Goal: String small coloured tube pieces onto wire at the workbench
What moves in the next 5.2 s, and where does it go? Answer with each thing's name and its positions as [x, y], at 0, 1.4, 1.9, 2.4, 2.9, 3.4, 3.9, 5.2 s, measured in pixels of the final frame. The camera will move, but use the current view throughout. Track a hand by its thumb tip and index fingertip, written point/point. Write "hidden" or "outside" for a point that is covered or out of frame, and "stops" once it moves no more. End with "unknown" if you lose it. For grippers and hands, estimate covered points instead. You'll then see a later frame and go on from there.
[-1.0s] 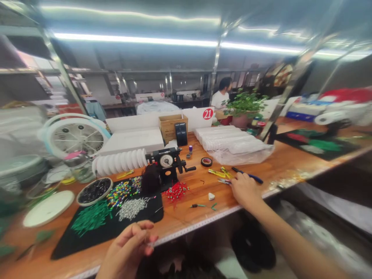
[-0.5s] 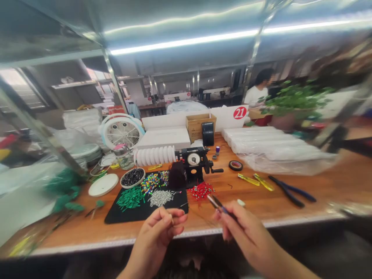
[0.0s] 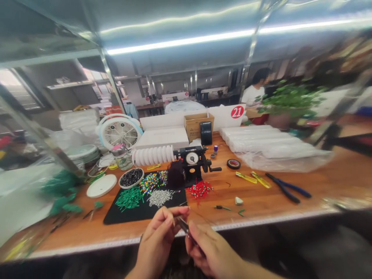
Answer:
black electrical tape roll: [233, 164] [233, 164] [233, 164] [229, 159] [225, 172] [214, 179] [216, 185] [208, 193]
pink and blue utility knife: [184, 227] hidden hidden [258, 189] stops
left hand: [173, 216]/[173, 226] [107, 179]/[103, 184] unknown

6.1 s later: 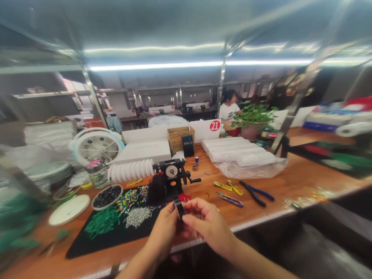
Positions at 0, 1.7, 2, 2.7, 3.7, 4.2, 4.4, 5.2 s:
black electrical tape roll: [179, 210] [180, 215] [178, 213] [183, 211] [187, 215] [189, 218] [189, 218] [178, 209]
left hand: [190, 206]/[191, 205] [189, 216]/[188, 206] [190, 212]/[190, 205] [183, 216]/[187, 207] [185, 217]/[185, 218] [187, 222]/[187, 225] [186, 221]/[185, 226] [178, 219]/[183, 216]
right hand: [182, 216]/[183, 211] [184, 214]/[178, 207] [182, 216]/[177, 205] [189, 209]/[183, 208] [191, 214]/[187, 213] [188, 223]/[189, 218] [189, 222]/[188, 218] [189, 213]/[190, 220]

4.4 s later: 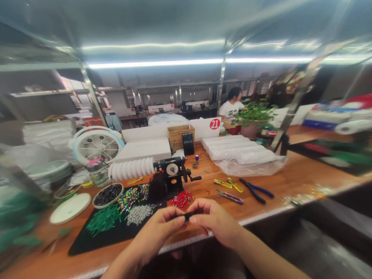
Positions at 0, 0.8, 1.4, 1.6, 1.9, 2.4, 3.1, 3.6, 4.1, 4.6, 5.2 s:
black electrical tape roll: [189, 215] [179, 206] [178, 206] [177, 207] [177, 207] [176, 204] [175, 204] [178, 208] [181, 218] [173, 211] [177, 225]
left hand: [187, 218]/[186, 223] [179, 216]/[184, 213] [179, 216]/[184, 213] [179, 217]/[184, 215] [177, 219]/[184, 215] [178, 216]/[186, 212] [178, 214]/[181, 210] [179, 218]/[185, 214] [181, 224]/[181, 227] [179, 217]/[182, 214] [176, 230]/[175, 243]
right hand: [189, 220]/[189, 216] [189, 211]/[191, 217] [191, 211]/[189, 218] [190, 214]/[189, 218] [191, 212]/[189, 219] [191, 209]/[187, 217] [189, 211]/[186, 215] [192, 212]/[190, 218] [193, 216]/[193, 217] [185, 209]/[184, 212] [197, 195]/[197, 203]

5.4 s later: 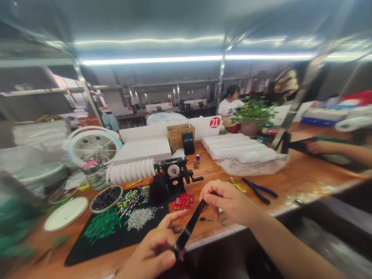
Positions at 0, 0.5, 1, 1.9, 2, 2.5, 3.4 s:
black electrical tape roll: [180, 245] [184, 266] [180, 276] [179, 256] [179, 253] [178, 243] [181, 245]
pink and blue utility knife: hidden hidden hidden [224, 192] [228, 190] [196, 225] [191, 226]
left hand: [173, 256]/[182, 262] outside/[197, 239] outside/[189, 224] unknown
right hand: [203, 195]/[204, 201] [194, 215]/[198, 219] [199, 212]/[202, 214] [228, 189]/[230, 191] [233, 190]/[228, 192] [201, 221]/[208, 246] [195, 225]/[194, 247]

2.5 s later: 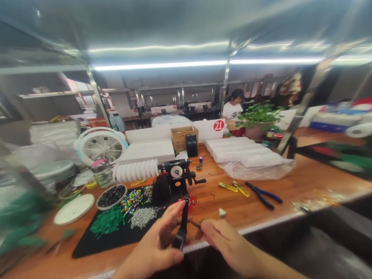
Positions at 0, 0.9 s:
left hand: [180, 256]/[185, 204] [183, 262]/[188, 207]
right hand: [202, 221]/[208, 246] [197, 224]/[195, 246]

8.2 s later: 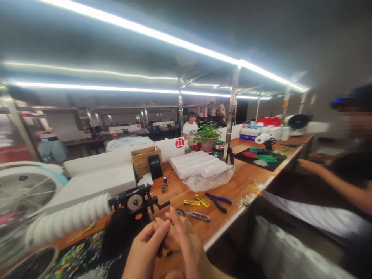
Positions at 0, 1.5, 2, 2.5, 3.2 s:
short piece of black tape: hidden [169, 250] [170, 254] [169, 249] [173, 242]
left hand: [170, 222]/[169, 240] [169, 246]/[168, 255] [171, 253]/[174, 254] [162, 240]/[169, 235] [179, 250]/[176, 239]
right hand: [165, 257]/[172, 212] outside/[177, 224] outside/[177, 219] outside/[177, 214] outside/[180, 213]

